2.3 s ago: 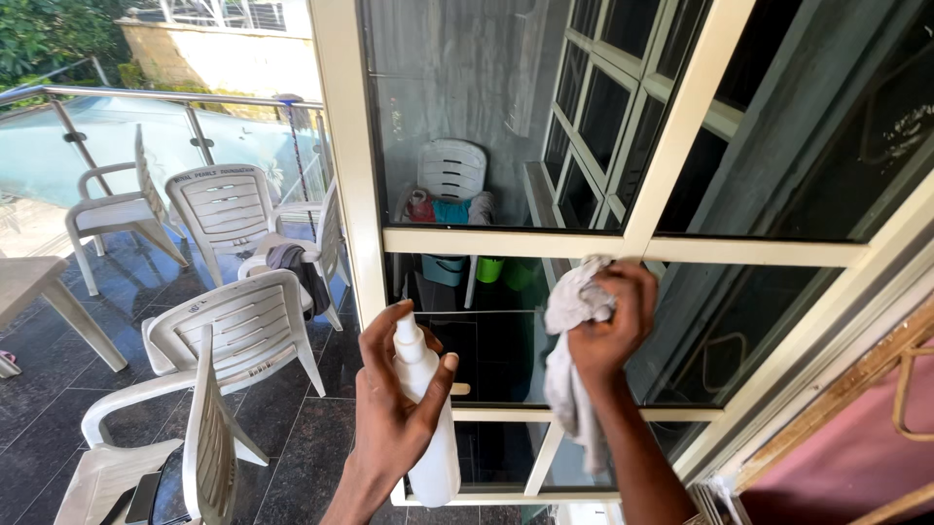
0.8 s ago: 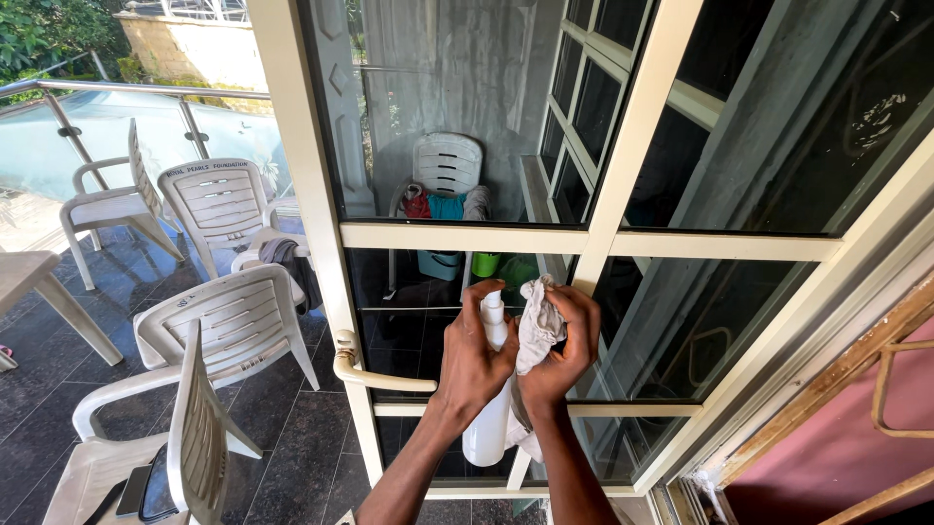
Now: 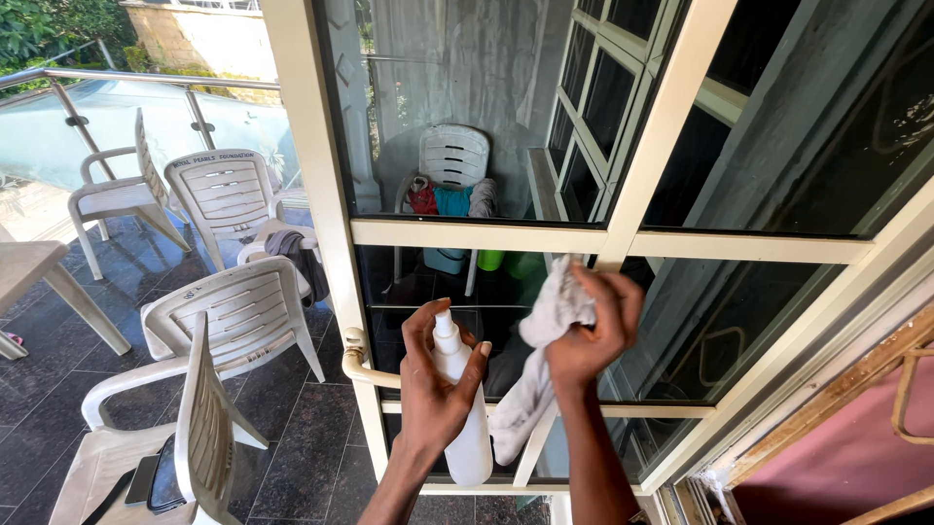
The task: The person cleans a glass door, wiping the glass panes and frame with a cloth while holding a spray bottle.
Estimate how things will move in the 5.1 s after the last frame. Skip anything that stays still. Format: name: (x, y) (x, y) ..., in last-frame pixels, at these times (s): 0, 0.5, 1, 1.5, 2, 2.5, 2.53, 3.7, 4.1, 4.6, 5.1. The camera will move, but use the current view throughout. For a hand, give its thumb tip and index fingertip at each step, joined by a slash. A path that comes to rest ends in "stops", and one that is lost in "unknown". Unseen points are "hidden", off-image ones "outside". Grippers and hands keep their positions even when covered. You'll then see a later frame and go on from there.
white spray bottle: (461, 404) (466, 426) (453, 427) (452, 427) (430, 440) (366, 422) (365, 421) (378, 422) (376, 417) (387, 424) (421, 428)
off-white cleaning cloth: (546, 332) (537, 322) (530, 327) (511, 331) (507, 336) (429, 321) (420, 318) (372, 305) (419, 301) (396, 326) (536, 345)
left hand: (484, 349)/(443, 300) (484, 370)/(434, 318) (458, 366)/(430, 329) (458, 384)/(442, 367) (439, 390)/(426, 368) (388, 385)/(373, 347) (388, 385)/(372, 347) (402, 378)/(389, 339) (399, 377)/(385, 341) (405, 382)/(393, 343) (442, 388)/(430, 351)
right hand: (546, 296)/(570, 275) (541, 286)/(563, 279) (528, 292)/(549, 277) (502, 298)/(518, 275) (502, 307)/(522, 291) (428, 288)/(446, 269) (419, 288)/(434, 267) (382, 299)/(362, 262) (430, 288)/(420, 261) (416, 328)/(392, 301) (547, 302)/(574, 289)

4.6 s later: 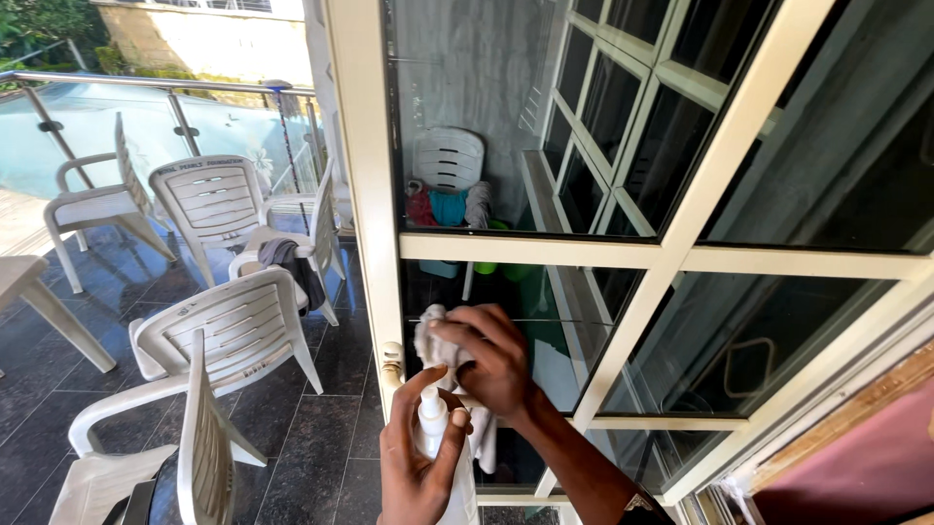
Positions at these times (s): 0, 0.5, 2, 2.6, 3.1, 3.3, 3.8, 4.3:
white spray bottle: (442, 459) (476, 461) (478, 480) (440, 484) (427, 494) (413, 497) (438, 488) (470, 477)
off-white cleaning cloth: (441, 350) (592, 369) (573, 401) (483, 388) (440, 377) (461, 393) (536, 408) (521, 405)
left hand: (459, 412)/(442, 370) (495, 418)/(479, 377) (504, 430)/(493, 388) (466, 430)/(454, 390) (446, 436)/(434, 396) (429, 439)/(415, 399) (460, 435)/(447, 395) (490, 432)/(478, 391)
right hand: (460, 352)/(438, 324) (601, 323)/(633, 310) (584, 356)/(611, 355) (504, 377)/(483, 351) (446, 348)/(411, 347) (482, 367)/(447, 357) (541, 374)/(552, 361) (525, 385)/(524, 364)

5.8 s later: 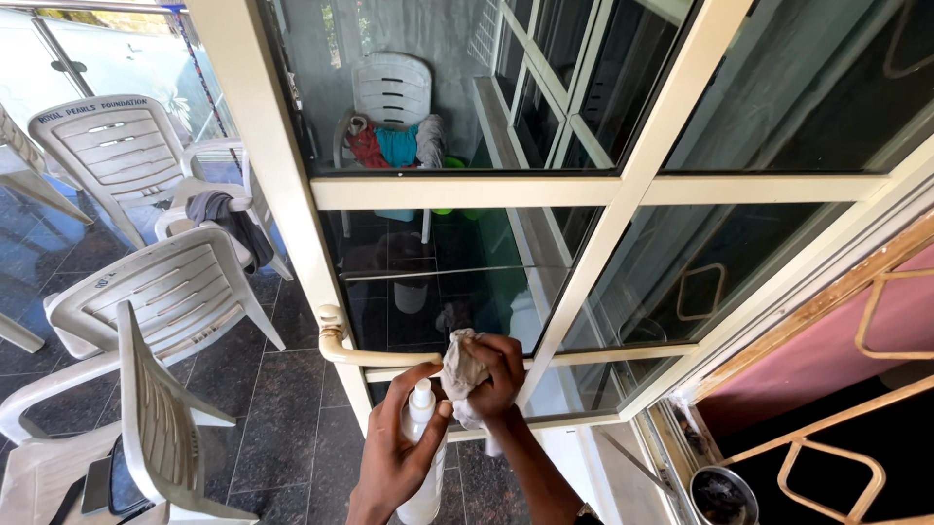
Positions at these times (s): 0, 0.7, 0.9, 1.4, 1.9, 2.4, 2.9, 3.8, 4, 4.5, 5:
white spray bottle: (422, 454) (402, 470) (398, 474) (384, 477) (346, 487) (311, 496) (298, 503) (279, 501) (279, 507) (311, 499) (364, 484)
off-white cleaning cloth: (464, 372) (512, 383) (471, 385) (499, 393) (401, 388) (418, 386) (423, 357) (349, 388) (357, 401) (418, 412) (520, 387)
left hand: (448, 407)/(439, 366) (431, 422)/(423, 382) (427, 424)/(420, 383) (413, 427)/(404, 388) (374, 436)/(364, 395) (338, 444)/(331, 401) (331, 447)/(327, 406) (310, 446)/(308, 406) (311, 451)/(306, 409) (340, 443)/(334, 404) (388, 432)/(379, 395)
right hand: (451, 352)/(466, 339) (515, 358)/(544, 354) (459, 370)/(486, 357) (509, 359)/(530, 354) (378, 379)/(406, 355) (424, 348)/(443, 334) (420, 336)/(449, 321) (344, 365)/(358, 349) (352, 382)/(362, 375) (422, 385)/(432, 377) (532, 355)/(543, 365)

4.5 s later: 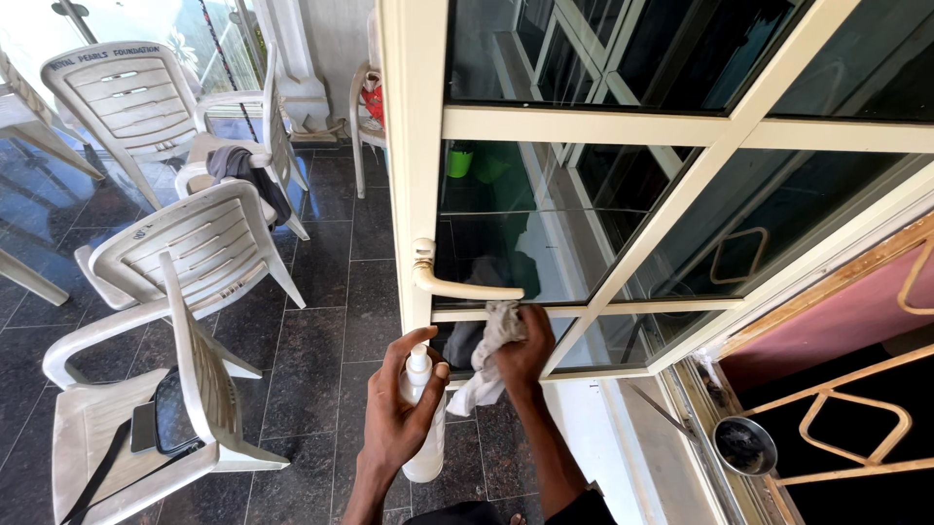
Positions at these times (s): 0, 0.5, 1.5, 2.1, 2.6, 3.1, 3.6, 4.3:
white spray bottle: (422, 416) (466, 404) (482, 398) (497, 393) (497, 394) (498, 396) (503, 384) (490, 366)
off-white cleaning cloth: (492, 347) (592, 324) (520, 315) (574, 303) (597, 285) (570, 288) (633, 263) (666, 227)
left hand: (444, 367)/(434, 332) (485, 359)/(472, 325) (499, 352)/(485, 317) (518, 348)/(507, 312) (516, 347)/(505, 314) (518, 349)/(508, 314) (522, 344)/(512, 310) (507, 351)/(496, 314)
right hand: (494, 323)/(505, 314) (604, 295)/(615, 304) (508, 305)/(526, 284) (573, 272)/(602, 262) (603, 259)/(631, 250) (584, 261)/(595, 229) (645, 222)/(670, 217) (692, 170)/(720, 161)

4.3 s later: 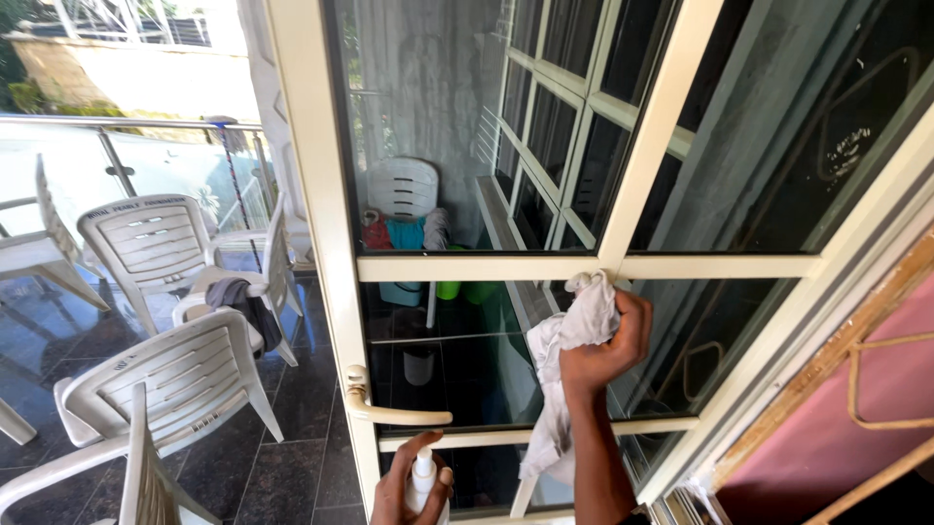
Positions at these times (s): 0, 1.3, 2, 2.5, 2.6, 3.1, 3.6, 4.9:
white spray bottle: (425, 490) (380, 482) outside outside outside outside outside outside
off-white cleaning cloth: (569, 347) (400, 341) (388, 380) (405, 406) (405, 406) (400, 414) (385, 443) (491, 473)
left hand: (443, 472)/(435, 432) (401, 460)/(392, 428) (385, 475)/(375, 440) (380, 487)/(370, 452) (377, 491)/(369, 454) (371, 494)/(359, 456) (370, 489)/(358, 450) (414, 481)/(401, 445)
right hand: (586, 297)/(605, 291) (408, 304)/(393, 278) (398, 355)/(374, 334) (431, 387)/(386, 381) (432, 384)/(391, 384) (414, 424)/(387, 396) (378, 455)/(386, 413) (504, 467)/(501, 431)

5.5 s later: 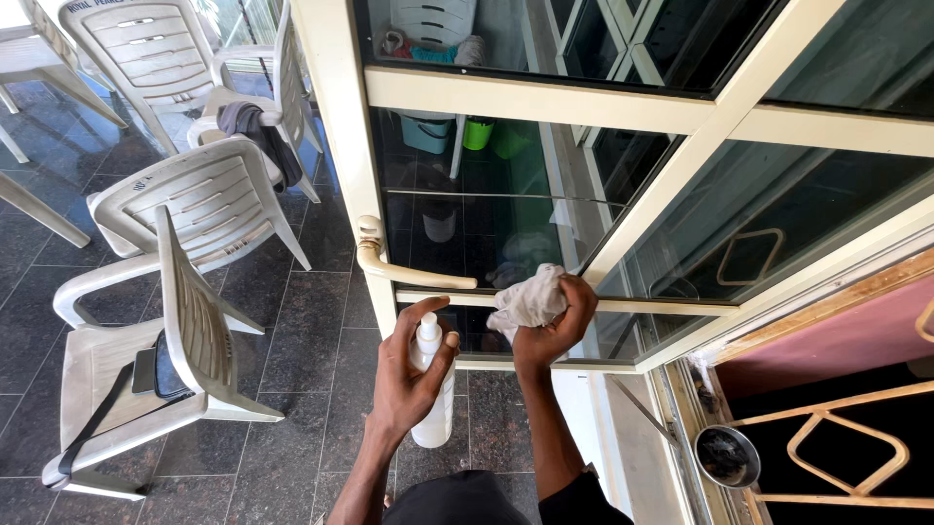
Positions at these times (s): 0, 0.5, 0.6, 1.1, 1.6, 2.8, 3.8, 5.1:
white spray bottle: (430, 382) (417, 387) (414, 387) (413, 388) (403, 381) (406, 379) (429, 374) (394, 399)
off-white cleaning cloth: (528, 303) (412, 293) (434, 306) (540, 297) (466, 289) (484, 245) (606, 250) (420, 318)
left hand: (454, 338)/(445, 301) (438, 340)/(425, 304) (434, 340)/(423, 306) (436, 340)/(428, 307) (426, 334)/(416, 298) (430, 332)/(422, 297) (450, 327)/(444, 291) (399, 352)/(384, 319)
right hand: (537, 286)/(560, 278) (406, 309)/(413, 286) (416, 315)/(430, 290) (552, 268)/(580, 266) (475, 267)/(475, 244) (493, 211)/(486, 172) (612, 206)/(637, 186) (421, 323)/(412, 290)

